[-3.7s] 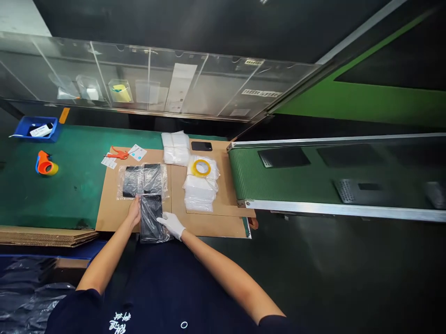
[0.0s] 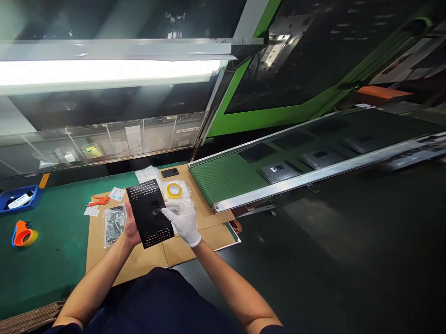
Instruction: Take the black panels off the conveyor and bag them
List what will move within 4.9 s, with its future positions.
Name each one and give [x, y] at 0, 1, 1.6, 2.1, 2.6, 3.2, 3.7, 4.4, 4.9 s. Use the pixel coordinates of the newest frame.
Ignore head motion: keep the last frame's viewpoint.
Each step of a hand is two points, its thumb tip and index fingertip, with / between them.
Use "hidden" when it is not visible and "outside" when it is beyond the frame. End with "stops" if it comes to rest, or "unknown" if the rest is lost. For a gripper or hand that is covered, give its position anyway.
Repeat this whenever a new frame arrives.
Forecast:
black perforated panel: [150, 213] [170, 209] [176, 208] [179, 208] [177, 211] [178, 214] [178, 222] stops
left hand: [127, 199]/[156, 199] [151, 196]/[177, 191] [156, 194]/[182, 190] [158, 195]/[184, 190] [155, 198]/[181, 192] [167, 194]/[204, 200] [162, 199]/[203, 208] [162, 201]/[200, 208] [161, 202]/[198, 208]
right hand: [161, 209]/[164, 206] [194, 190]/[196, 184] [202, 186]/[208, 177] [209, 186]/[214, 183] [206, 189]/[212, 184] [207, 188]/[199, 173] [201, 197]/[193, 182] [197, 197]/[193, 187] [196, 190]/[191, 185]

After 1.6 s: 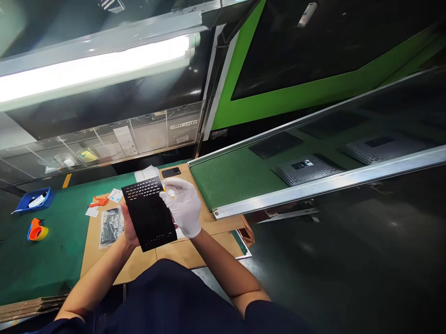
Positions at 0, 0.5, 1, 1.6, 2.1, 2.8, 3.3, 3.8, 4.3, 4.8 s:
black perforated panel: [149, 214] [153, 215] [150, 219] [144, 222] [138, 231] [137, 233] [141, 232] [146, 234] [151, 231] [150, 225]
left hand: [121, 200]/[152, 195] [123, 201]/[153, 196] [121, 204]/[152, 198] [118, 202]/[162, 209] [115, 207]/[157, 218] [116, 209]/[155, 219] [119, 210]/[158, 217] [122, 210]/[163, 220] [127, 209]/[167, 218] [129, 202]/[166, 210]
right hand: [160, 193]/[169, 182] [167, 193]/[175, 189] [163, 196]/[169, 191] [158, 196]/[156, 179] [150, 206]/[147, 189] [149, 207]/[148, 194] [151, 198]/[150, 192] [157, 207]/[154, 194] [161, 189]/[160, 186] [163, 198]/[161, 181]

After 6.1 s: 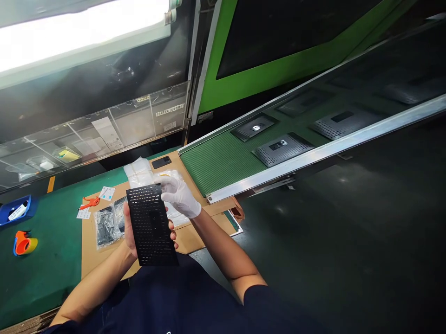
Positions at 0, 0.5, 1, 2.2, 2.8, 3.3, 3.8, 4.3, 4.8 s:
black perforated panel: [152, 225] [156, 215] hidden [196, 253] [195, 250] [193, 249] [191, 247] [193, 247] [188, 237]
left hand: [130, 202]/[166, 210] [130, 194]/[168, 200] [155, 183]/[172, 188] [174, 223]/[175, 226] [177, 218]/[171, 220] [180, 219]/[174, 219] [178, 213]/[171, 215] [178, 217]/[176, 216] [180, 218]/[176, 219]
right hand: [159, 196]/[154, 184] [175, 176]/[166, 179] unknown

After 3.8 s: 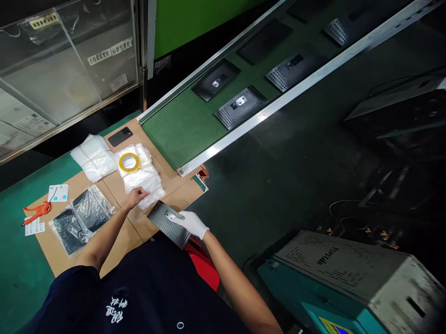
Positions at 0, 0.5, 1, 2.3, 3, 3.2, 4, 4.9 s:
black perforated panel: [169, 224] [171, 223] [165, 214] [164, 204] [160, 206] [159, 204] [154, 199] [118, 168]
left hand: [150, 193]/[144, 196] [152, 194]/[149, 194] [153, 195]/[150, 197] [140, 200]/[141, 201] [138, 207]/[145, 193] [138, 205]/[148, 193] [140, 193]/[148, 186] [118, 191]/[122, 192]
right hand: [171, 219]/[178, 224] [173, 219]/[179, 224] [168, 208]/[172, 212] [168, 197]/[172, 205] [162, 199]/[166, 206] [161, 197]/[166, 204] [161, 192]/[159, 195] [154, 187]/[158, 157]

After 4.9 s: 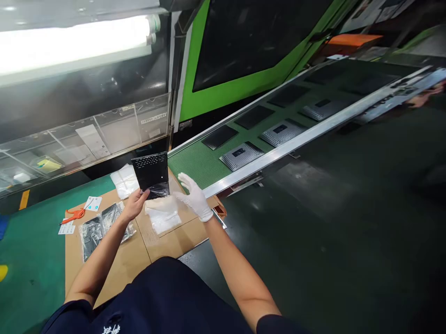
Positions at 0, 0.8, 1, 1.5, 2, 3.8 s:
black perforated panel: [151, 175] [141, 182] [140, 184] [134, 184] [128, 187] [141, 180]
clear plastic bag: [158, 199] [152, 204] [151, 205] [144, 205] [137, 203] [143, 194]
left hand: [148, 190]/[149, 195] [124, 194]/[135, 181] [120, 193]/[133, 178] [112, 195]/[122, 180] [103, 196]/[110, 176] [121, 193]/[130, 191]
right hand: [173, 193]/[178, 175] [166, 185]/[165, 183] [165, 185]/[163, 183] [163, 185]/[161, 183] [157, 187]/[156, 186] [155, 182]/[156, 180]

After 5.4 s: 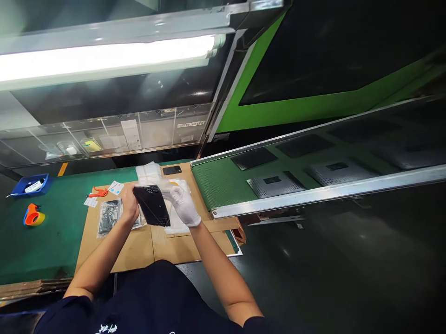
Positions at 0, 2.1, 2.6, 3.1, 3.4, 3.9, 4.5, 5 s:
black perforated panel: [152, 205] [119, 219] [116, 219] [108, 216] stops
clear plastic bag: [153, 206] [118, 220] [115, 219] [108, 216] stops
black perforated panel: [275, 185] [275, 185] [275, 185] [272, 190] [265, 192] [248, 176] [204, 265] [193, 251]
left hand: [134, 183]/[135, 188] [106, 214]/[107, 213] [109, 216]/[107, 214] [112, 221]/[102, 213] [130, 223]/[124, 215] [168, 227]/[170, 220] [176, 225]/[176, 229] [177, 230]/[178, 224]

